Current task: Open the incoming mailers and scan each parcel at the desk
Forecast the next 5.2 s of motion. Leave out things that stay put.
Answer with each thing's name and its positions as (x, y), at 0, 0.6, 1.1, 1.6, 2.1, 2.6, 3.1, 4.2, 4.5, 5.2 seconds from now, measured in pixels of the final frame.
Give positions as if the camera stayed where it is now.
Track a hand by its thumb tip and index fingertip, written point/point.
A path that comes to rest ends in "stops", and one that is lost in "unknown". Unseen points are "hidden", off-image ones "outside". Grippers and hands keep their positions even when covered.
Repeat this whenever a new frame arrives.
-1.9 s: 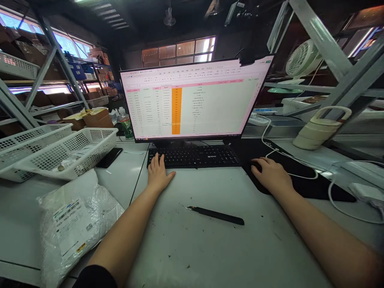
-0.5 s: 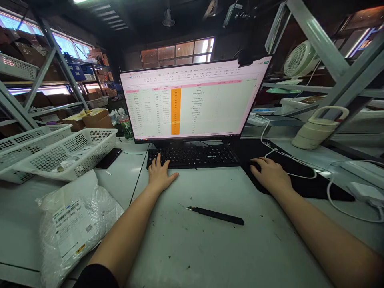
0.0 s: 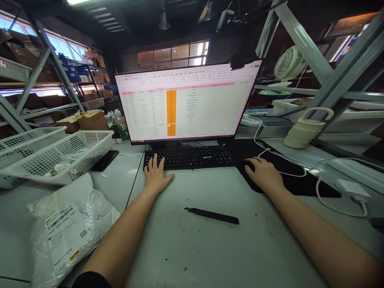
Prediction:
right hand: (246, 165)/(246, 161) (246, 165)/(245, 161) (246, 164)/(246, 161) (246, 165)/(246, 161) (246, 165)/(246, 161) (246, 165)/(246, 161) (246, 165)/(246, 161) (247, 165)/(246, 161) (247, 165)/(246, 161) (228, 161)/(221, 154)

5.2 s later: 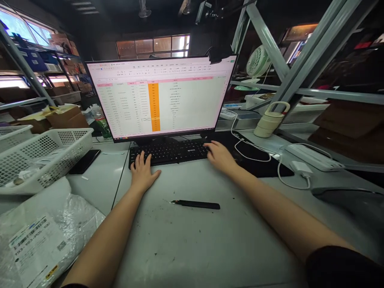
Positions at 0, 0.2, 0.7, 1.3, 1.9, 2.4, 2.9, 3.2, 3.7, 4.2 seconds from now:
white bubble mailer: (47, 234) (47, 234) (47, 234) (47, 234) (47, 234) (47, 234) (47, 234) (47, 234) (46, 242) (38, 249)
black utility knife: (196, 204) (196, 204) (196, 204) (196, 204) (196, 204) (196, 204) (196, 204) (196, 204) (196, 204) (190, 210)
black computer mouse: (231, 152) (231, 152) (231, 152) (229, 147) (231, 156) (229, 156) (229, 156) (230, 156) (234, 166) (234, 166)
right hand: (209, 151)/(203, 145) (194, 151)/(188, 146) (191, 151)/(186, 147) (225, 146)/(225, 141) (226, 156)/(226, 150) (225, 157)/(224, 151) (226, 157)/(225, 151) (225, 157)/(224, 150) (243, 143)/(248, 137) (197, 215)/(187, 200)

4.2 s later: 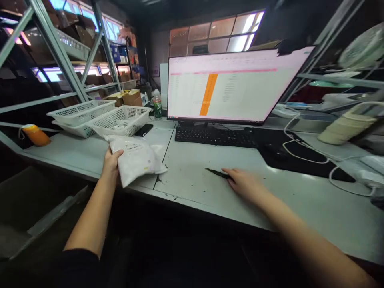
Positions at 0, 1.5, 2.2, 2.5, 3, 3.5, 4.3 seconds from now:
white bubble mailer: (137, 158) (189, 181) (191, 178) (186, 179) (187, 183) (183, 179) (182, 195)
black utility knife: (223, 175) (235, 162) (236, 149) (223, 156) (221, 157) (286, 165) (278, 173)
left hand: (125, 148)/(118, 141) (180, 157)/(181, 156) (184, 155)/(183, 158) (184, 156)/(183, 157) (187, 157)/(185, 159) (173, 155)/(172, 159) (181, 167)/(179, 169)
right hand: (230, 178)/(222, 170) (222, 160)/(225, 159) (228, 152)/(217, 143) (209, 160)/(201, 159) (205, 159)/(202, 162) (266, 161)/(260, 157) (189, 177)/(193, 173)

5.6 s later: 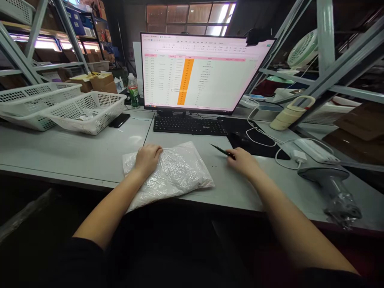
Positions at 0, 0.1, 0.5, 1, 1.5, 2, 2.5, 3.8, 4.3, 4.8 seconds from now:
white bubble mailer: (168, 171) (169, 171) (166, 175) (168, 175) (167, 171) (159, 175) (160, 177) (199, 163) (193, 159) (109, 160)
black utility knife: (228, 154) (219, 148) (190, 146) (203, 143) (237, 157) (246, 162) stops
yellow garment in clear plastic bag: hidden hidden hidden hidden hidden hidden (166, 166) hidden (160, 181) (270, 123)
left hand: (161, 149)/(162, 153) (160, 149)/(162, 153) (159, 148)/(161, 152) (159, 149)/(160, 153) (164, 152)/(161, 147) (163, 142)/(162, 147) (152, 134)/(147, 140) (141, 152)/(144, 159) (142, 132)/(140, 149) (81, 131)/(77, 130)
right hand: (229, 158)/(224, 153) (217, 150)/(211, 143) (183, 154)/(174, 153) (193, 147)/(188, 149) (230, 155)/(226, 150) (165, 160)/(169, 156) (182, 187)/(191, 190) unknown

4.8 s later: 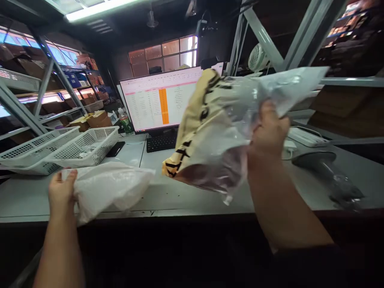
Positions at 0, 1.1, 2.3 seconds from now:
white bubble mailer: (107, 189) (102, 181) (102, 181)
yellow garment in clear plastic bag: (231, 128) (161, 190) (160, 182)
gray barcode scanner: (324, 170) (324, 170) (216, 184)
left hand: (79, 168)/(76, 167) (170, 213)/(178, 200) (188, 199)/(180, 173)
right hand: (262, 101)/(253, 95) (219, 153)/(215, 145) (227, 194)/(216, 167)

